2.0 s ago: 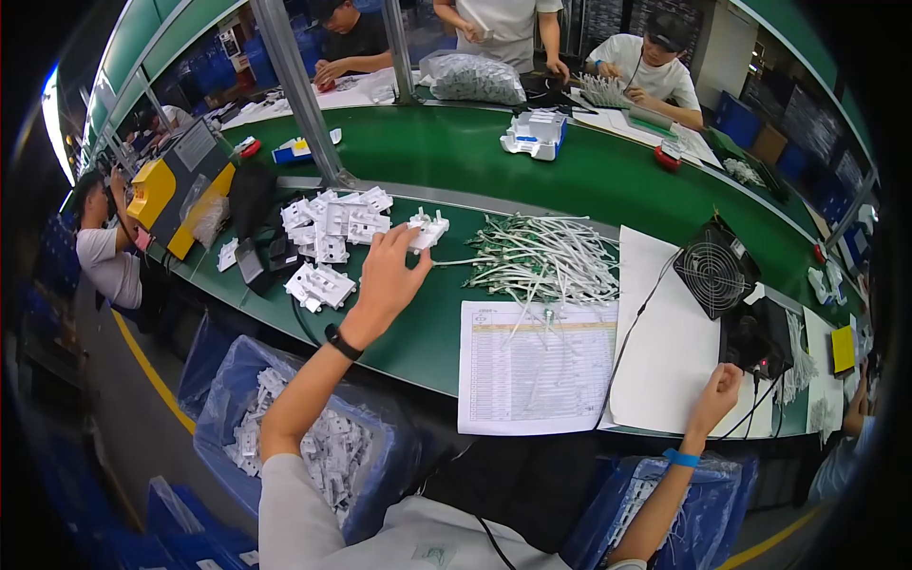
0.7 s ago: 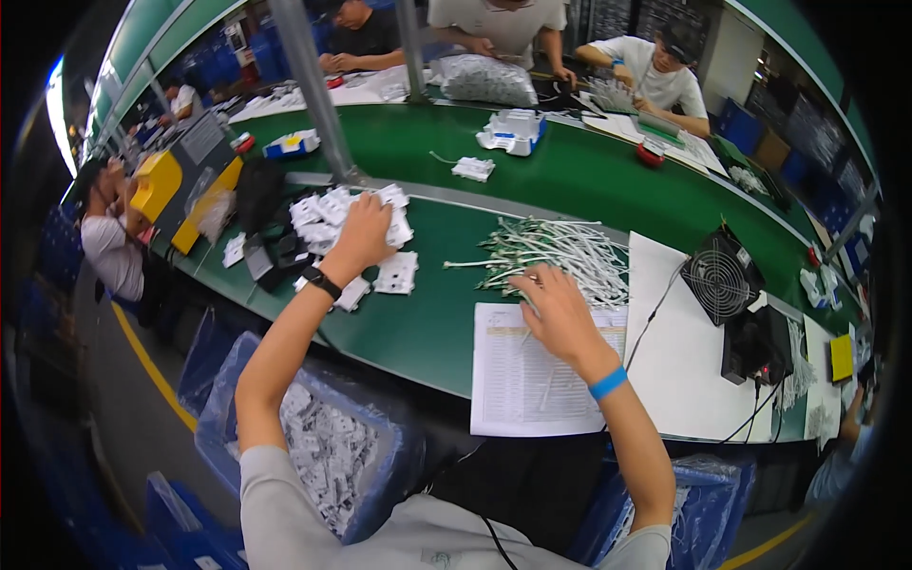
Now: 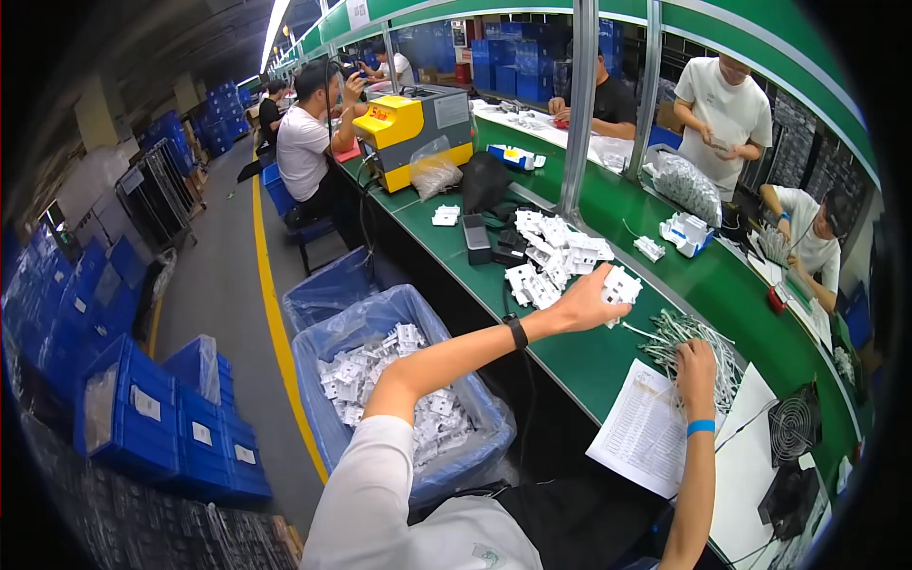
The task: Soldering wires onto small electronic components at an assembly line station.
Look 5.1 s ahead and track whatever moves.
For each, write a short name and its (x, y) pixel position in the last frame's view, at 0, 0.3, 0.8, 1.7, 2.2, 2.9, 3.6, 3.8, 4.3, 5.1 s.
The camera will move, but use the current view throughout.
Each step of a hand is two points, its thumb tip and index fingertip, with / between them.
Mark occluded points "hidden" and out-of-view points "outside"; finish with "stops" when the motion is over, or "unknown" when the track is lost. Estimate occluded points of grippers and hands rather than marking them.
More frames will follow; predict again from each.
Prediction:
white plastic housing: (621, 288) (657, 307) (715, 366) (733, 389) (724, 394) (718, 399) (718, 442) (724, 444) (760, 469) (733, 487)
white wire with small green circuit board: hidden (742, 352) (740, 374) (737, 394) (724, 399) (715, 405) (710, 450) (721, 445) (754, 465) (730, 489)
left hand: (625, 308)/(616, 277) (667, 315)/(658, 304) (709, 367)/(711, 352) (719, 393)/(718, 383) (708, 404)/(703, 397) (705, 407)/(695, 403) (711, 439)/(723, 429) (719, 438)/(727, 428) (752, 462)/(754, 449) (728, 488)/(738, 477)
right hand: (681, 354)/(681, 350) (761, 342)/(759, 334) (747, 376)/(750, 354) (736, 401)/(745, 388) (723, 404)/(729, 399) (713, 407)/(718, 405) (716, 443)/(713, 442) (725, 451)/(723, 447) (734, 473)/(734, 473) (798, 488)/(796, 492)

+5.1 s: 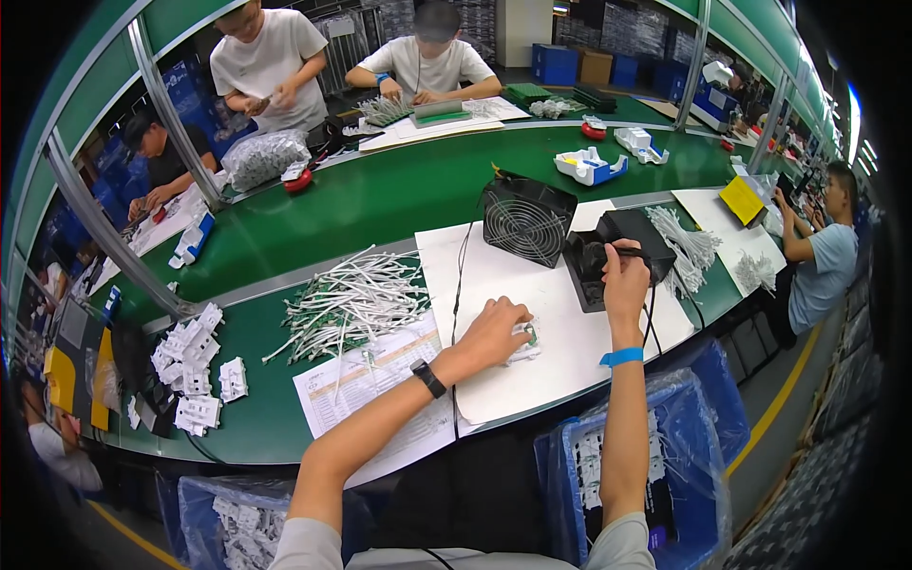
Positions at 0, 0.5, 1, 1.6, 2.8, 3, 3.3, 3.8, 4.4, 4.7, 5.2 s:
white plastic housing: (522, 341) (528, 338) (527, 333) (514, 325) (513, 321) (514, 321) (513, 321) (513, 321) (503, 311) (496, 307) (497, 304)
white wire with small green circuit board: (530, 333) (534, 331) (534, 326) (523, 321) (523, 321) (523, 320) (523, 320) (523, 320) (515, 310) (507, 307) (507, 305)
black soldering iron: (621, 252) (631, 272) (624, 253) (634, 291) (591, 301) (587, 300) (586, 301) (587, 303) (602, 291) (589, 297) (578, 302)
left hand: (526, 337)/(524, 317) (530, 337)/(533, 322) (530, 332)/(531, 317) (512, 328)/(513, 300) (502, 343)/(519, 316) (501, 340)/(518, 314) (503, 340)/(518, 315) (503, 340)/(518, 315) (492, 328)/(509, 304) (486, 321)/(506, 303) (484, 320)/(505, 302)
right hand: (608, 246)/(612, 248) (621, 268)/(623, 270) (613, 247)/(615, 247) (631, 284)/(635, 283) (579, 301)/(586, 299) (577, 300)/(584, 297) (576, 300)/(583, 298) (579, 301)/(585, 300) (607, 284)/(600, 284) (580, 289)/(583, 292) (564, 297)/(566, 304)

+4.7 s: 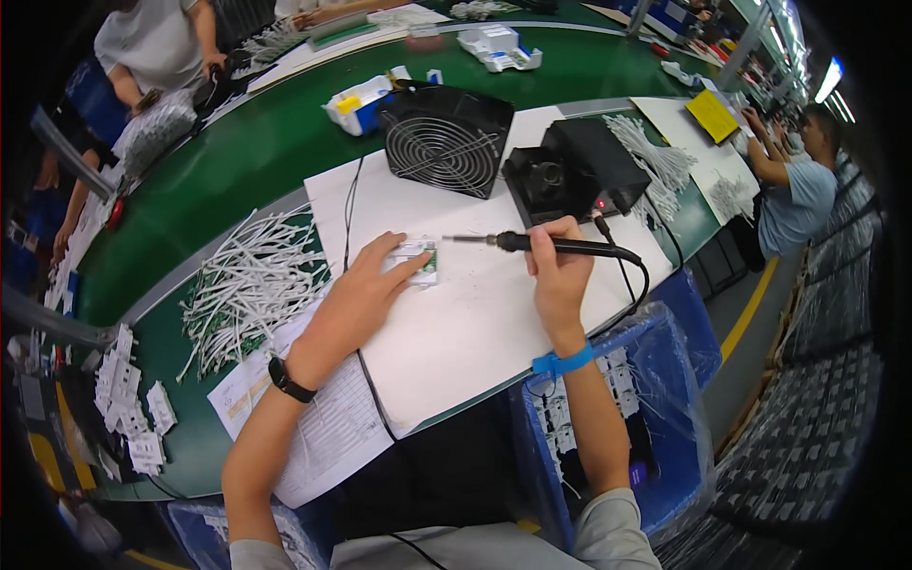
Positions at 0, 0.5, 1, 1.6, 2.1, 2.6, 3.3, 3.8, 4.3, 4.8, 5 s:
white wire with small green circuit board: (429, 259) (429, 258) (429, 256) (428, 255) (432, 247) stops
black soldering iron: (542, 244) (525, 252) (517, 263) (525, 258) (534, 254) (523, 260) (518, 260) (519, 259) (518, 255) (496, 256) (494, 259)
right hand: (527, 230)/(531, 233) (505, 242)/(509, 250) (499, 251)/(507, 256) (511, 246)/(518, 251) (523, 243)/(533, 248) (512, 248)/(522, 252) (506, 250)/(518, 255) (512, 247)/(523, 253) (517, 241)/(528, 249) (489, 247)/(497, 249) (486, 248)/(496, 254)

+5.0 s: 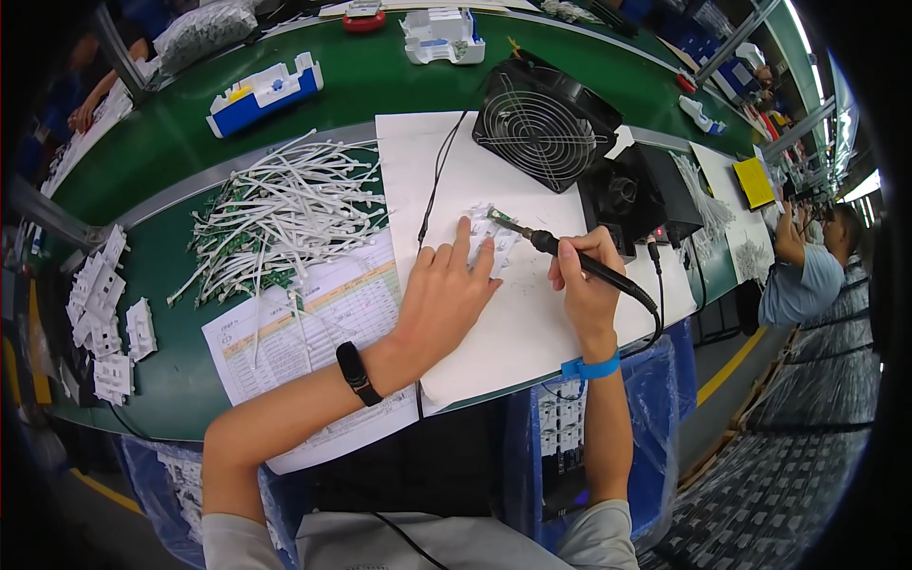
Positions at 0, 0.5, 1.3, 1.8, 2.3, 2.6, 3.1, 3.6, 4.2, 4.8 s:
white plastic housing: (489, 238) (489, 235) (491, 236) (494, 238) (491, 236) (488, 236) (475, 235) (472, 242) (71, 120) hidden
white wire with small green circuit board: (500, 217) (499, 217) (500, 217) (503, 219) (500, 216) (497, 217) (473, 222) (462, 229) (170, 248) hidden
black soldering iron: (570, 254) (568, 258) (619, 252) (635, 237) (694, 251) (666, 218) (657, 201) (655, 215) stops
left hand: (491, 281)/(484, 242) (492, 281)/(485, 242) (493, 281)/(485, 243) (492, 280)/(487, 242) (495, 277)/(487, 241) (497, 279)/(489, 241) (504, 273)/(494, 233) (509, 269)/(499, 230) (182, 96)/(175, 110) (230, 187)/(215, 160)
right hand: (558, 241)/(564, 249) (561, 240)/(570, 256) (623, 231)/(613, 246) (637, 232)/(635, 217) (699, 241)/(691, 233) (650, 197)/(647, 198) (640, 180)/(638, 182) (595, 236)/(597, 263) (582, 239)/(586, 268) (584, 244)/(588, 273)

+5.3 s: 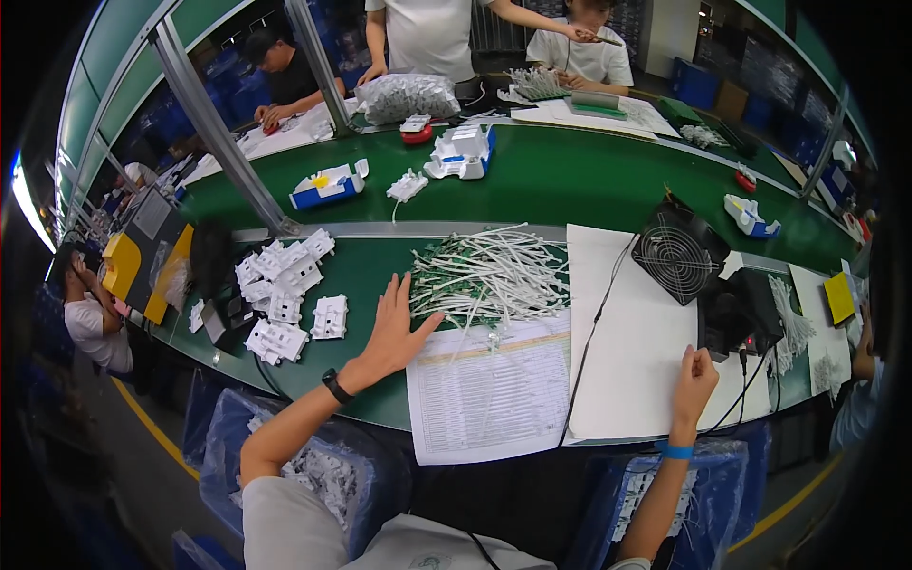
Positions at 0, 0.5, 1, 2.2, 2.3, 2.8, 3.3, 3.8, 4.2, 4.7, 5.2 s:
left hand: (439, 318)/(402, 273) (456, 304)/(423, 261) (451, 306)/(419, 261) (452, 297)/(423, 261) stops
right hand: (691, 346)/(691, 370) (685, 347)/(684, 366) (683, 348)/(682, 366) (683, 337)/(685, 354) (681, 338)/(683, 354) (659, 270)/(674, 253) (671, 214)/(697, 219) (662, 209)/(688, 221) (663, 212)/(691, 221) (678, 223)/(701, 223) (674, 219)/(694, 216)

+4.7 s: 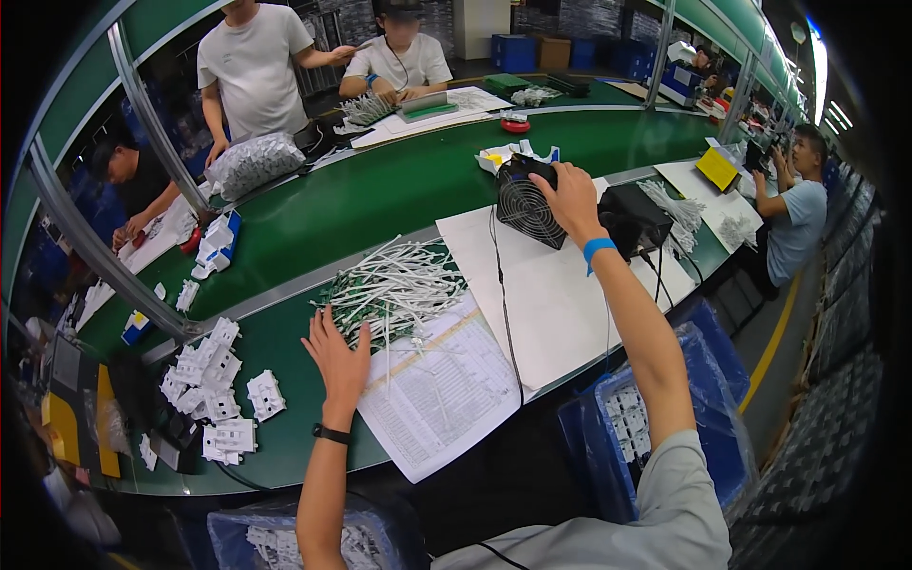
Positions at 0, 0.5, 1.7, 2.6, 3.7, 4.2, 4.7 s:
black fan with wire grille: (534, 202) (526, 201) (505, 203) (509, 203) (519, 206) stops
right hand: (533, 175)/(554, 167) (528, 174)/(545, 164) (511, 188)/(524, 157) (530, 190)/(548, 172) (549, 214)/(581, 183) (529, 219)/(570, 182) (521, 229)/(558, 189)

